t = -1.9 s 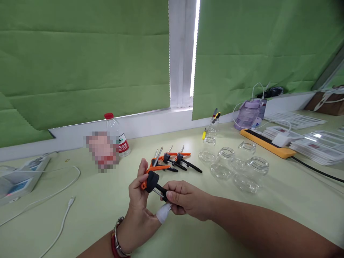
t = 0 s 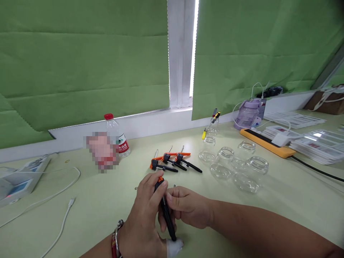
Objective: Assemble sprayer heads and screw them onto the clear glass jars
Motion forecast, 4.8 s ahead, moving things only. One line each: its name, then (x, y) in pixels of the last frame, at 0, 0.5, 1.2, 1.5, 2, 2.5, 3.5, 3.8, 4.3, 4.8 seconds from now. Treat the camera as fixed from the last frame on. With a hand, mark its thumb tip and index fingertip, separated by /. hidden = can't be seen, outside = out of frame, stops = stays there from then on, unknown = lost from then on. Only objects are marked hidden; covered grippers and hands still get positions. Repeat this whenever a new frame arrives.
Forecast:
black and orange sprayer head: (164, 204) (166, 201) (160, 198) (160, 201) (160, 198) (160, 203) (160, 206) stops
small metal nut: (175, 186) (175, 186) (175, 186) (175, 186) (175, 185) (173, 188) (166, 195) (166, 207) hidden hidden
left hand: (174, 232)/(170, 183) (173, 234)/(174, 181) (171, 231)/(163, 174) (171, 232)/(164, 176) (171, 229)/(161, 176) (172, 234)/(165, 186) (175, 235)/(169, 199) (174, 239)/(168, 200) stops
right hand: (167, 196)/(160, 217) (162, 197)/(164, 211) (171, 174)/(168, 187) (173, 177)/(173, 179) (178, 188)/(174, 184) (178, 188)/(174, 189) (173, 199)/(167, 199) (171, 209)/(166, 213) (166, 215)/(165, 217) (166, 216)/(167, 214)

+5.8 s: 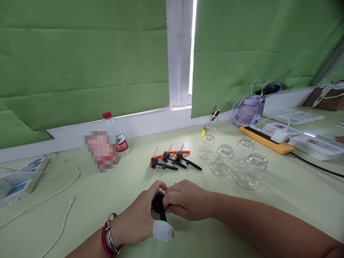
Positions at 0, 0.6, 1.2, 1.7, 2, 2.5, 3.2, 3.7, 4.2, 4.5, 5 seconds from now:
black and orange sprayer head: (159, 205) (160, 206) (160, 207) (160, 207) (159, 208) (160, 207) (160, 206) (160, 195) (157, 183) (156, 180) (140, 176)
left hand: (173, 235)/(167, 199) (173, 238)/(167, 199) (173, 235)/(167, 200) (173, 234)/(167, 201) (173, 236)/(167, 202) (173, 238)/(167, 203) (175, 238)/(168, 203) (174, 218)/(162, 175) (158, 189)/(155, 167) (150, 184)/(157, 176) (135, 173)/(138, 172)
right hand: (169, 208)/(169, 210) (169, 208)/(169, 211) (170, 208)/(170, 212) (170, 208)/(171, 211) (170, 209)/(172, 212) (169, 211)/(169, 213) (168, 210)/(168, 211) (164, 203)/(166, 212) (170, 186)/(169, 190) (168, 183)/(164, 183) (171, 182)/(164, 174)

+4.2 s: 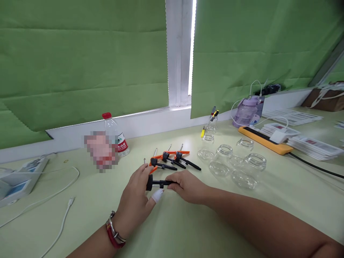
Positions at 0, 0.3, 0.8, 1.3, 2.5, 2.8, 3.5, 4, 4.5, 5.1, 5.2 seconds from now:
black and orange sprayer head: (156, 183) (155, 180) (139, 176) (140, 171) (138, 172) (138, 172) (135, 197) (140, 219) (150, 210) (148, 206) (149, 205)
clear glass jar: (249, 171) (249, 171) (249, 171) (249, 171) (251, 174) (250, 181) (204, 201) (183, 190) (182, 186) stops
left hand: (158, 189)/(154, 168) (150, 184)/(156, 177) (134, 173)/(138, 172) (137, 174)/(138, 162) (138, 177)/(134, 161) (137, 178)/(136, 165) (121, 211)/(128, 204) (124, 231)/(132, 223) (132, 229)/(150, 204) (147, 223)/(151, 201) (148, 220)/(151, 199)
right hand: (169, 186)/(169, 190) (168, 183)/(163, 183) (170, 183)/(164, 175) (171, 184)/(166, 181) (243, 179)/(250, 170) (243, 189)/(250, 177) (206, 224)/(201, 187) (184, 212)/(180, 181) (183, 208)/(178, 177) (187, 207)/(181, 177) (189, 206)/(182, 174)

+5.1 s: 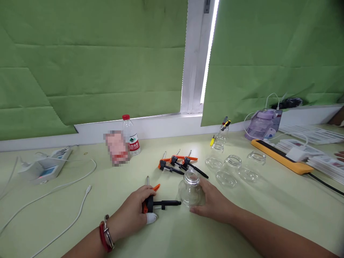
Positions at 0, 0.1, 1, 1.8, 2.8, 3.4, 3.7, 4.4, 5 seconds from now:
black and orange sprayer head: (156, 203) (156, 201) (153, 193) (158, 197) (162, 204) stops
clear glass jar: (191, 189) (191, 188) (194, 188) (184, 197) (181, 202) stops
left hand: (154, 218)/(159, 198) (155, 215)/(159, 197) (152, 202)/(154, 189) (158, 208)/(160, 191) (163, 217)/(165, 197) (164, 218)/(166, 198) (164, 219)/(167, 200) (163, 217)/(166, 198) (162, 217)/(165, 197)
right hand: (192, 210)/(188, 180) (194, 209)/(190, 177) (208, 194)/(199, 173) (200, 210)/(190, 180) (198, 219)/(187, 183) (200, 219)/(187, 184) (200, 212)/(187, 187) (200, 198)/(187, 179) (201, 224)/(187, 184)

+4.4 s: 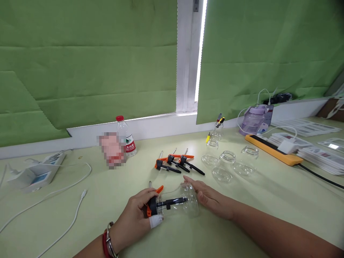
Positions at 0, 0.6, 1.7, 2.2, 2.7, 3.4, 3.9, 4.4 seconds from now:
right hand: (196, 195)/(184, 178) (198, 221)/(184, 182) (194, 203)/(182, 184) (194, 210)/(187, 174) (193, 200)/(182, 186) (195, 208)/(184, 180) (195, 216)/(186, 175) (195, 207)/(183, 183)

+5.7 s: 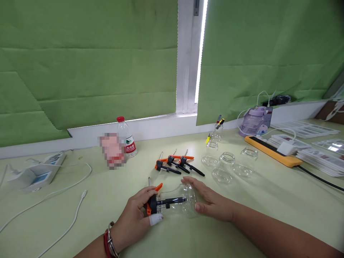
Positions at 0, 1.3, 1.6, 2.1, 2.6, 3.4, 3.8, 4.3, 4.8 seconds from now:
right hand: (195, 209)/(185, 179) (195, 223)/(185, 185) (195, 227)/(184, 185) (196, 225)/(184, 183) (194, 216)/(184, 178) (192, 194)/(183, 193) (195, 217)/(184, 180) (193, 200)/(180, 189) (193, 209)/(184, 180)

